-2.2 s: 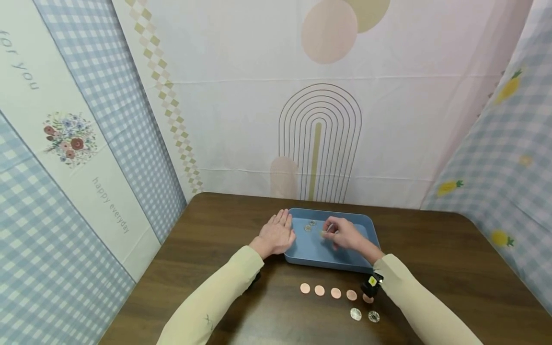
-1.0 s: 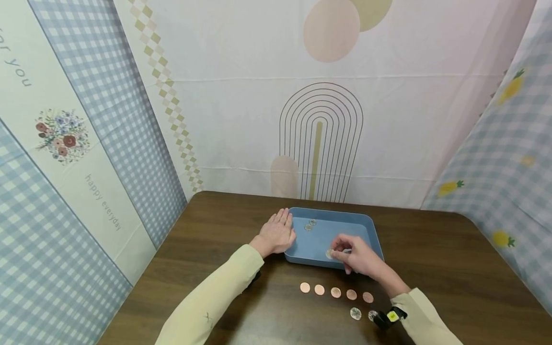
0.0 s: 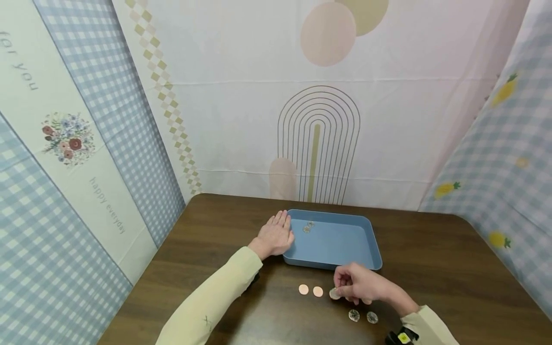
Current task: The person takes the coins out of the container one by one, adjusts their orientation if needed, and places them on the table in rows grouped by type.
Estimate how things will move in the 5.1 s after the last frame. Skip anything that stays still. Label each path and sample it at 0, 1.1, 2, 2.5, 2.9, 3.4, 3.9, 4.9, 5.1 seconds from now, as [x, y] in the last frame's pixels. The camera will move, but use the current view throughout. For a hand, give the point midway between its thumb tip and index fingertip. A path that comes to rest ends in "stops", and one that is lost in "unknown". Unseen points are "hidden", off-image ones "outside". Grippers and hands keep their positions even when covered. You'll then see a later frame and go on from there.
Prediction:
silver coin: [335, 293] [337, 311] [342, 305] stops
right hand: [339, 291] [340, 306] [343, 277] [335, 256] [330, 240] [324, 232] [319, 226] [308, 228] [307, 230]

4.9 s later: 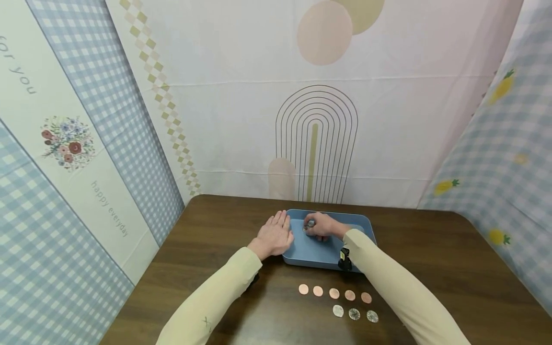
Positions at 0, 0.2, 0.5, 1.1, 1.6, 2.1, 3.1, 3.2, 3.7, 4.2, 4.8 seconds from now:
silver coin: [306, 230] [306, 231] [307, 233] [307, 232] [309, 230] [312, 229] [321, 255] [320, 259] [317, 278] [319, 287] [322, 305]
right hand: [307, 229] [306, 231] [308, 233] [309, 232] [311, 229] [314, 228] [324, 253] [323, 257] [320, 276] [322, 287] [325, 302]

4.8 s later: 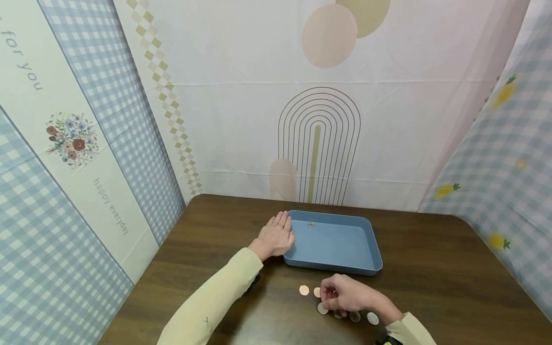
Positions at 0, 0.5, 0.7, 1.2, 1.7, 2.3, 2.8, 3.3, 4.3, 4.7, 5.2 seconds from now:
right hand: [325, 305] [324, 305] [324, 306] [324, 299] [328, 272] [329, 242] [322, 228] [320, 220] stops

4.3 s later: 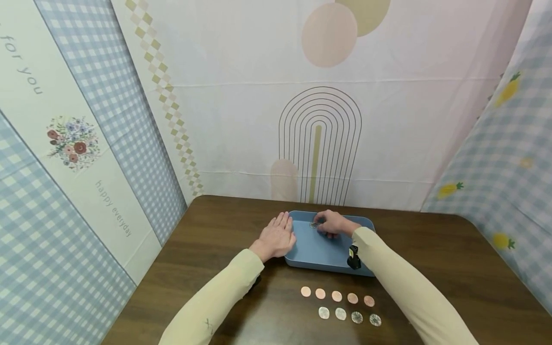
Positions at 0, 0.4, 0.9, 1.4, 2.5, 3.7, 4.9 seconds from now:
silver coin: [312, 225] [313, 224] [313, 223] [313, 224] [314, 226] [321, 239] [311, 277]
right hand: [317, 226] [315, 225] [316, 226] [315, 226] [316, 226] [322, 240] [313, 275]

